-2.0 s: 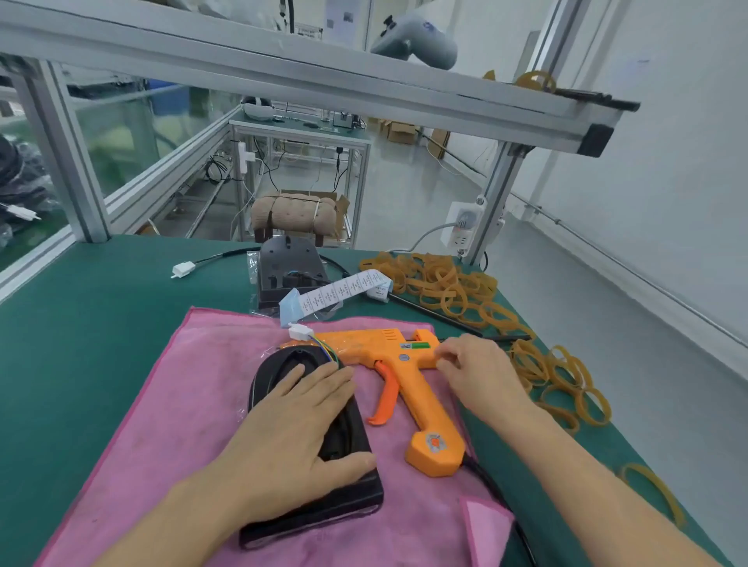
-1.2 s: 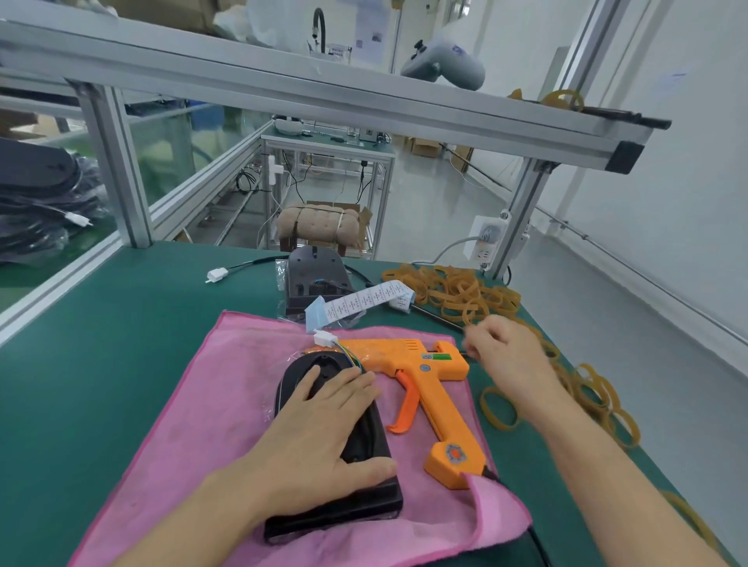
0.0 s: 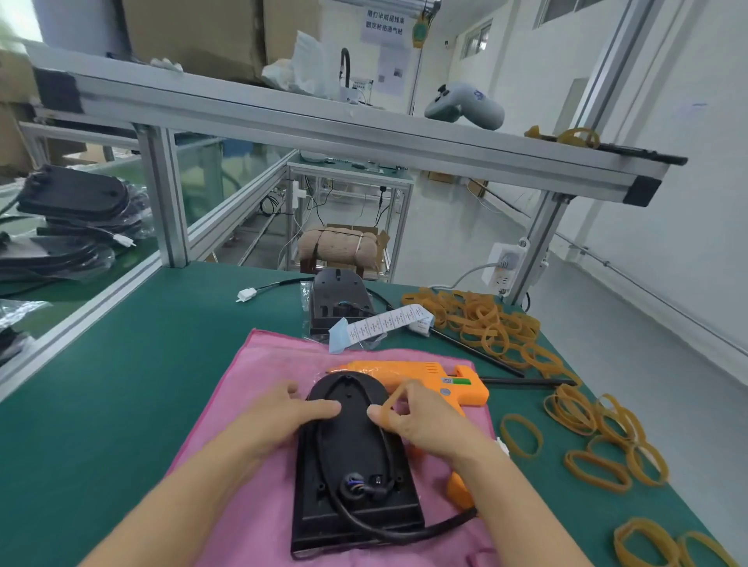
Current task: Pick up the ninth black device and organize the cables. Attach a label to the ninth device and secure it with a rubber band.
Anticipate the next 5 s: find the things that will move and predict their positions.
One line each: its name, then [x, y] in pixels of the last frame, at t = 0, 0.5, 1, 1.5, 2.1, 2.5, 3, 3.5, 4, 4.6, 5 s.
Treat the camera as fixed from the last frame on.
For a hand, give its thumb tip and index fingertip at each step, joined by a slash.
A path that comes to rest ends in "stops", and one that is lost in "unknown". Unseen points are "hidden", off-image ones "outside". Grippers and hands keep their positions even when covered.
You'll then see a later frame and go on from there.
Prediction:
black device with cable: [353, 456] [349, 434] [356, 406] [350, 412] [351, 423] [352, 416] [342, 393] [332, 393] [334, 398] [331, 398] [332, 405]
tan rubber band: [395, 396] [420, 379] [395, 353] [397, 339] [314, 390] [330, 396] [346, 363] [336, 346] [333, 358] [327, 359] [345, 354]
tan rubber band: [521, 436] [521, 436] [521, 436] [521, 436] [521, 436] [521, 436] [521, 436] [519, 422] [518, 413] [420, 352] [392, 364]
left hand: [349, 410]/[309, 390] [334, 412]/[339, 346] [354, 391]/[374, 324] [399, 347]/[391, 319] [269, 364]/[273, 338] [315, 374]/[326, 363] [343, 406]/[324, 333] [324, 404]/[329, 378] [339, 405]/[327, 381] [335, 403]/[309, 380] [364, 378]/[382, 372]
right hand: [362, 408]/[380, 405] [386, 385]/[423, 331] [359, 382]/[369, 297] [356, 388]/[368, 350] [352, 403]/[361, 361] [356, 392]/[363, 337] [351, 421]/[352, 384] [453, 350]/[447, 370] [515, 413]/[528, 433] [432, 371]/[412, 341] [386, 366]/[364, 358]

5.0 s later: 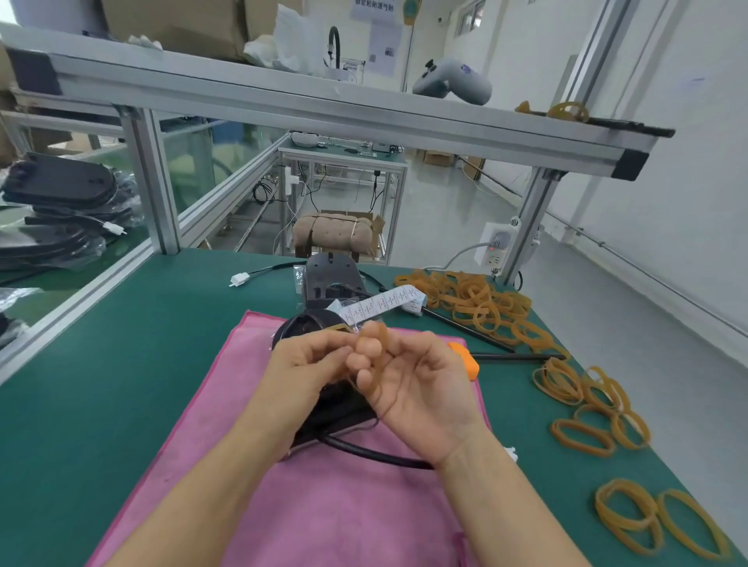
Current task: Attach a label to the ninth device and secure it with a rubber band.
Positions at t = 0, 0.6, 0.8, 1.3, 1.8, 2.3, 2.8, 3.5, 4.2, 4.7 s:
black device with cable: [324, 380] [318, 380] [318, 380] [322, 377] [321, 348] [317, 357] [330, 345] [346, 315] [365, 332] [378, 335]
tan rubber band: [333, 329] [310, 337] [309, 336] [314, 336] [315, 305] [321, 314] [329, 304] [364, 285] [384, 290] [379, 289]
tan rubber band: [374, 331] [380, 499] [413, 426] [374, 352] [390, 347] [372, 371] [376, 358] [356, 345] [348, 363] [361, 356]
left hand: [354, 353]/[372, 346] [288, 358]/[276, 398] [305, 378]/[282, 418] [309, 386]/[295, 374] [313, 372]/[335, 348] [297, 381]/[325, 360] [354, 389]/[313, 318] [356, 373]/[328, 324] [267, 392]/[305, 334] [293, 382]/[307, 344]
right hand: [374, 339]/[352, 332] [334, 498]/[352, 532] [378, 417]/[396, 441] [352, 357]/[359, 375] [362, 344]/[352, 325] [342, 357]/[322, 368] [339, 347]/[326, 356] [324, 339]/[319, 333] [355, 359]/[357, 360] [384, 365]/[381, 362]

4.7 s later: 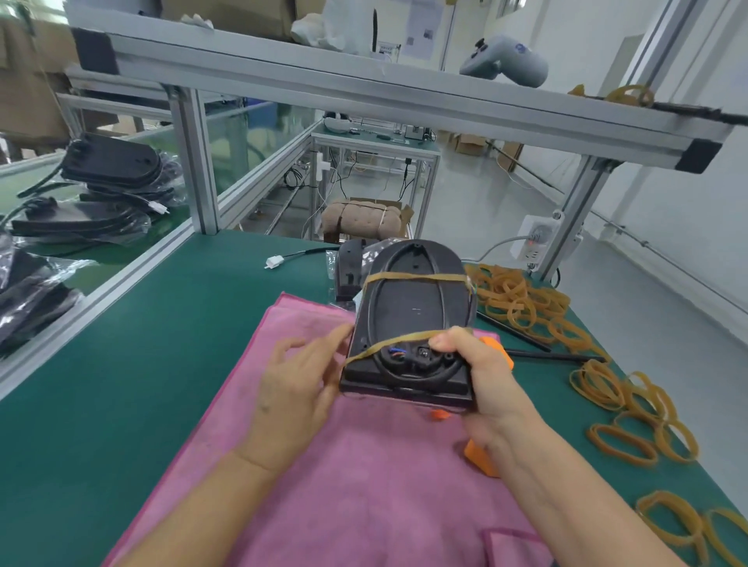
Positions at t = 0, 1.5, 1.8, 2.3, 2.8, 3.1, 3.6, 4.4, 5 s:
black device with cable: [413, 324] [336, 363] [340, 361] [382, 336] [349, 386] [347, 402] stops
tan rubber band: [416, 277] [333, 308] [332, 302] [386, 287] [378, 308] [380, 324] stops
tan rubber band: [395, 344] [342, 357] [338, 358] [382, 324] [375, 361] [385, 385] [349, 395] stops
strip of white labels: [421, 280] [421, 280] [421, 280] [421, 280] [421, 280] [421, 280] [405, 277] [433, 276] [445, 287]
small white label sticker: hidden hidden hidden hidden hidden hidden hidden [439, 267] [444, 282]
left hand: [328, 364]/[341, 328] [333, 341]/[353, 347] [328, 327]/[353, 340] [357, 416]/[355, 409] [363, 354]/[361, 343] [379, 373]/[388, 374] [386, 281]/[389, 264] [437, 277]/[440, 268] [444, 285]/[441, 292]
right hand: [420, 354]/[417, 351] [360, 351]/[357, 362] [373, 355]/[364, 346] [402, 334]/[391, 343] [366, 369]/[351, 373] [409, 327]/[416, 355] [419, 283]/[417, 272] [445, 278]/[435, 277] [453, 281]/[451, 280]

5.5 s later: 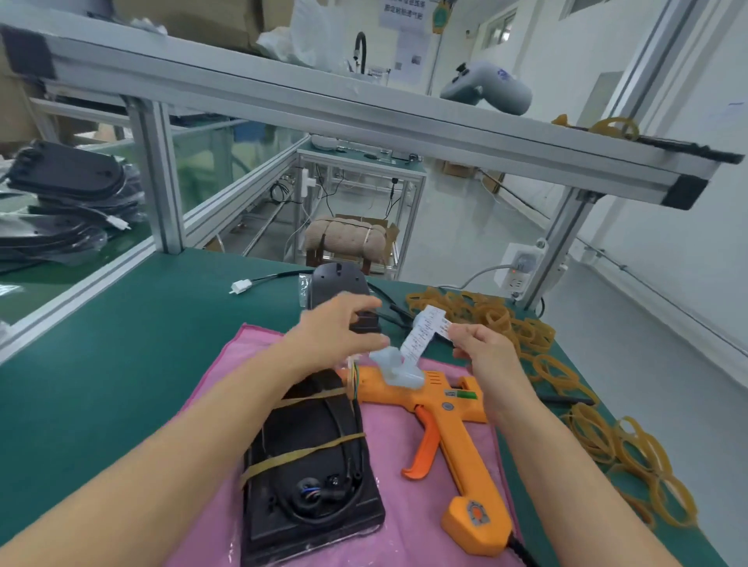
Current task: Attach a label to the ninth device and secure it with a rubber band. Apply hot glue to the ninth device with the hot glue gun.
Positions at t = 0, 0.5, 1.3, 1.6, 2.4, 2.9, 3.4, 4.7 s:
black device with cable: [307, 456] [317, 455] [321, 456] [320, 457] [318, 457] [308, 454] [320, 437] hidden
tan rubber band: [310, 397] [295, 403] hidden hidden [270, 419] [288, 425] [304, 418] hidden
tan rubber band: [304, 452] [325, 445] [322, 445] [316, 448] [319, 443] [308, 447] [335, 436] hidden
strip of white labels: [418, 339] [396, 346] stops
small white label sticker: [443, 329] [313, 382] [296, 400] [297, 401] [300, 401] [297, 404] [316, 394] hidden
left hand: [386, 340]/[383, 308] [299, 410]/[300, 379] [285, 417]/[285, 424] [285, 416]/[286, 421] [289, 402]/[292, 407] [273, 424]/[266, 454] [313, 452]/[299, 438] unknown
right hand: [449, 325]/[440, 334] [316, 370]/[317, 387] [301, 389]/[304, 403] [304, 384]/[314, 403] [311, 394]/[316, 369] [350, 450]/[369, 473] [431, 462]/[455, 446] unknown

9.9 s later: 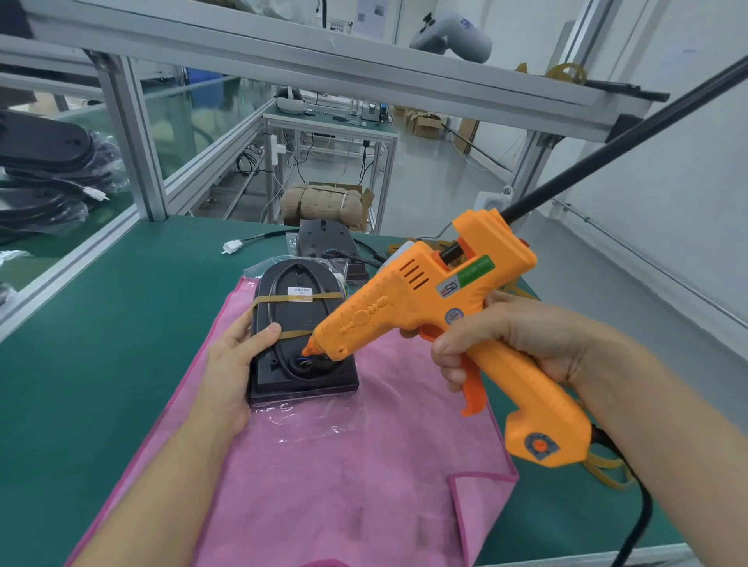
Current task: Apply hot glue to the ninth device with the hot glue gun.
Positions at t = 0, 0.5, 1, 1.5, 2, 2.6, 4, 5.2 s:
black device with cable: [302, 331] [301, 331] [302, 331] [301, 330] [301, 330] [300, 331] [278, 303] outside
orange hot glue gun: [444, 298] [441, 298] [446, 300] [453, 310] [444, 306] [465, 307] [415, 345] hidden
tan rubber band: [299, 298] [298, 298] [298, 297] [298, 298] [298, 298] [297, 297] [269, 268] outside
tan rubber band: [296, 333] [294, 333] [296, 334] [299, 333] [296, 334] [298, 333] [287, 306] outside
small white label sticker: [300, 293] [300, 294] [299, 294] [299, 294] [299, 294] [298, 294] [268, 263] outside
left hand: [279, 330]/[285, 304] [278, 329]/[283, 303] [278, 330]/[282, 303] [277, 329]/[281, 303] [278, 330]/[282, 304] [278, 330]/[280, 303] [256, 309]/[260, 284] outside
right hand: [430, 354]/[413, 342] [428, 354]/[409, 343] [433, 358]/[411, 344] [443, 369]/[418, 356] [436, 364]/[413, 350] [450, 354]/[419, 347] [301, 311]/[309, 280] outside

